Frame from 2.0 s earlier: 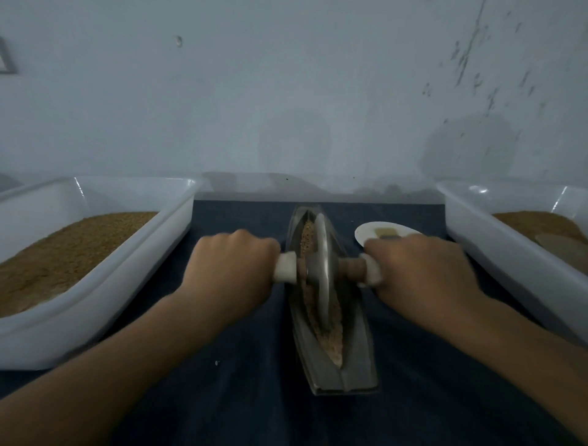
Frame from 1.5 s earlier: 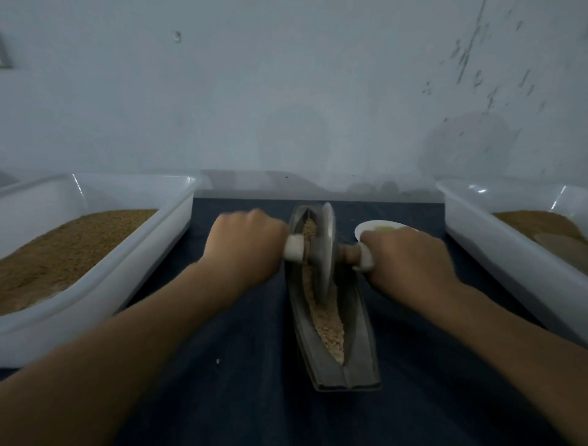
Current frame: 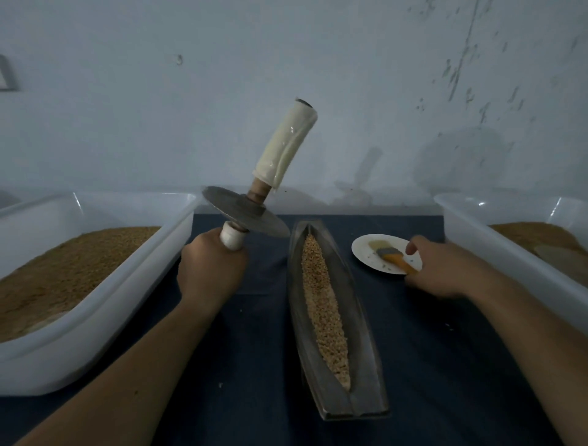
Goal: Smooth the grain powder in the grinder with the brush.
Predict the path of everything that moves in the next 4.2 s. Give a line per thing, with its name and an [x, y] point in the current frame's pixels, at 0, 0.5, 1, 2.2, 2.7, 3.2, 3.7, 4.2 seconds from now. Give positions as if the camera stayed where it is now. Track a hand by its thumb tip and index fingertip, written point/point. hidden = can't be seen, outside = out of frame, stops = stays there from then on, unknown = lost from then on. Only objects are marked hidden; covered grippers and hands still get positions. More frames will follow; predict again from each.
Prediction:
metal grinding wheel with white-wrapped handles: [246, 211] [218, 207] [236, 210] [248, 214] [249, 213] [252, 214] [254, 215] [257, 216]
small orange-handled brush: [395, 258] [346, 216] [313, 249] [320, 240] [320, 254] [328, 243] [331, 258] [358, 272]
left hand: [235, 248]/[233, 254] [223, 247]/[222, 252] [234, 249]/[229, 249] [242, 254]/[235, 255] stops
right hand: [400, 279]/[408, 252] [353, 226]/[347, 205] [314, 253]/[307, 252] [323, 230]/[325, 242] [318, 227]/[338, 250] [333, 210]/[337, 232] [333, 218]/[340, 240] [359, 206]/[370, 247]

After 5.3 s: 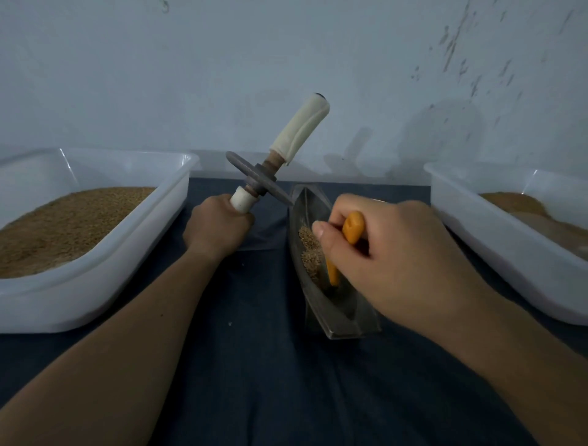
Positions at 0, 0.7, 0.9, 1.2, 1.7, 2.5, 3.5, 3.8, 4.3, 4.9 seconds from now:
metal grinding wheel with white-wrapped handles: [260, 179] [261, 179] [261, 179] [262, 179] [262, 180] [264, 181] [261, 181] [262, 182] [309, 187] [319, 223]
small orange-handled brush: [334, 264] [334, 205] [324, 199] [327, 203] [339, 217] [364, 260] [392, 227] [386, 230] [394, 248] [394, 248]
left hand: [248, 216]/[242, 212] [247, 216]/[241, 215] [248, 217]/[242, 215] [249, 217]/[242, 213] [249, 216]/[243, 210] [247, 217]/[243, 213] [249, 217]/[242, 216] [250, 218]/[243, 214] [264, 194]/[256, 191] [272, 224]/[270, 221]
right hand: [319, 219]/[346, 250] [341, 160]/[352, 194] [324, 172]/[336, 195] [327, 170]/[340, 197] [350, 178]/[353, 207] [394, 288]/[369, 265] [387, 236]/[380, 219] [374, 253]/[374, 223] [386, 210]/[360, 133] [353, 234]/[355, 225]

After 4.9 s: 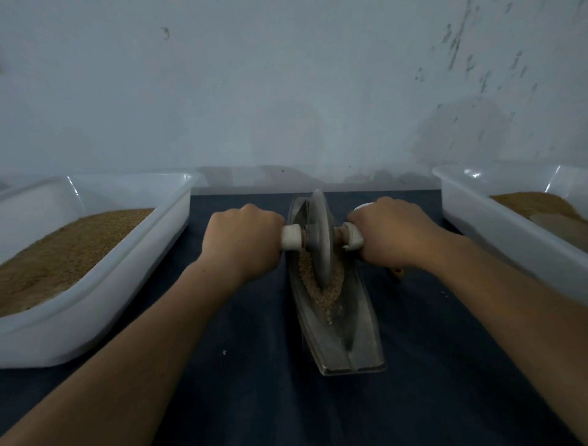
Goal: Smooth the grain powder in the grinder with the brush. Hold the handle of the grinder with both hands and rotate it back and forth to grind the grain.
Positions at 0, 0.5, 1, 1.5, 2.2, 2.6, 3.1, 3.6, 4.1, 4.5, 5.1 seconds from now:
metal grinding wheel with white-wrapped handles: [320, 237] [326, 258] [318, 250] [319, 239] [322, 253] [317, 227] [310, 220] [314, 216] [321, 230] [331, 258] [326, 259]
left hand: [270, 241]/[269, 239] [266, 264]/[261, 259] [266, 265]/[260, 259] [271, 251]/[266, 247] [269, 263]/[261, 259] [274, 229]/[271, 224] [270, 224]/[265, 223] [275, 217]/[269, 212] [272, 224]/[270, 222] [259, 260]/[262, 255] [263, 265]/[264, 256]
right hand: [356, 247]/[358, 238] [371, 261]/[388, 255] [363, 254]/[381, 250] [358, 244]/[370, 238] [373, 257]/[388, 248] [357, 234]/[365, 228] [349, 225]/[355, 216] [347, 225]/[355, 219] [355, 237]/[364, 231] [374, 263]/[386, 258] [371, 259]/[381, 248]

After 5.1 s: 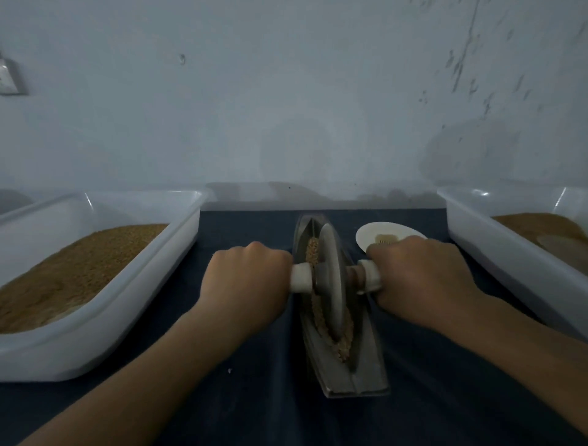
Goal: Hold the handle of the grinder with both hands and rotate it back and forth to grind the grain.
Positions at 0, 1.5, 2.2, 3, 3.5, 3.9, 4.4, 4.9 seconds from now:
metal grinding wheel with white-wrapped handles: [332, 279] [329, 269] [338, 287] [320, 245] [322, 247] [337, 283] [337, 287] [327, 277]
left hand: [269, 284]/[270, 275] [273, 275]/[269, 270] [272, 291]/[268, 281] [279, 248]/[276, 245] [277, 241]/[276, 244] [273, 291]/[274, 277] [273, 294]/[273, 281] [271, 288]/[265, 278]
right hand: [376, 280]/[386, 270] [374, 271]/[382, 262] [377, 290]/[378, 276] [357, 246]/[356, 237] [358, 247]/[359, 239] [378, 294]/[384, 281] [378, 296]/[380, 285] [383, 283]/[389, 272]

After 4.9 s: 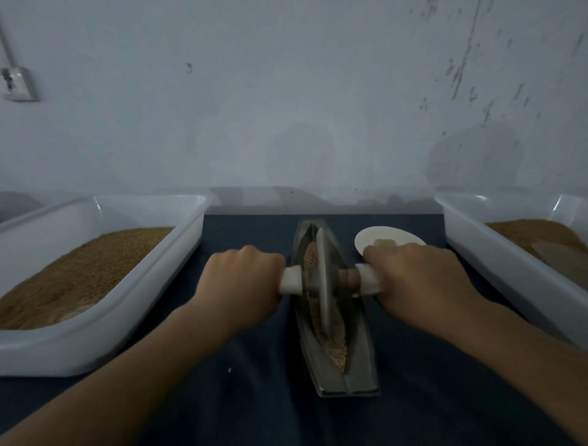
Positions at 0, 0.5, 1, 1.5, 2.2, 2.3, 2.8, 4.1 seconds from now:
metal grinding wheel with white-wrapped handles: [324, 280] [328, 266] [324, 250] [316, 245] [325, 270] [332, 286] [329, 282] [323, 278]
left hand: [270, 291]/[264, 281] [275, 271]/[271, 267] [278, 247]/[276, 244] [276, 248]/[274, 249] [276, 276]/[272, 267] [270, 289]/[272, 276] [278, 289]/[276, 277] [273, 275]/[265, 273]
right hand: [378, 287]/[383, 277] [374, 276]/[383, 273] [368, 261]/[367, 256] [362, 253]/[362, 247] [373, 281]/[379, 274] [382, 300]/[387, 287] [379, 295]/[384, 287] [370, 276]/[377, 269]

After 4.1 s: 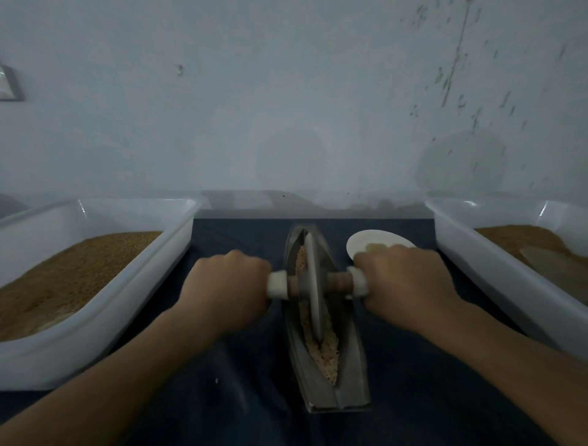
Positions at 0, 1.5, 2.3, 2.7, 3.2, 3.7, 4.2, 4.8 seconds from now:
metal grinding wheel with white-wrapped handles: [314, 284] [333, 298] [310, 267] [322, 299] [320, 294] [319, 289] [312, 272] [320, 287]
left hand: [263, 281]/[255, 279] [254, 295]/[254, 286] [260, 270]/[256, 274] [253, 304]/[249, 293] [257, 300]/[247, 290] [252, 297]/[246, 291] [253, 279]/[250, 275] [253, 290]/[249, 284]
right hand: [362, 282]/[369, 275] [367, 313]/[378, 304] [355, 270]/[361, 266] [375, 303]/[386, 294] [378, 298]/[384, 289] [374, 298]/[382, 286] [369, 283]/[373, 274] [373, 300]/[379, 286]

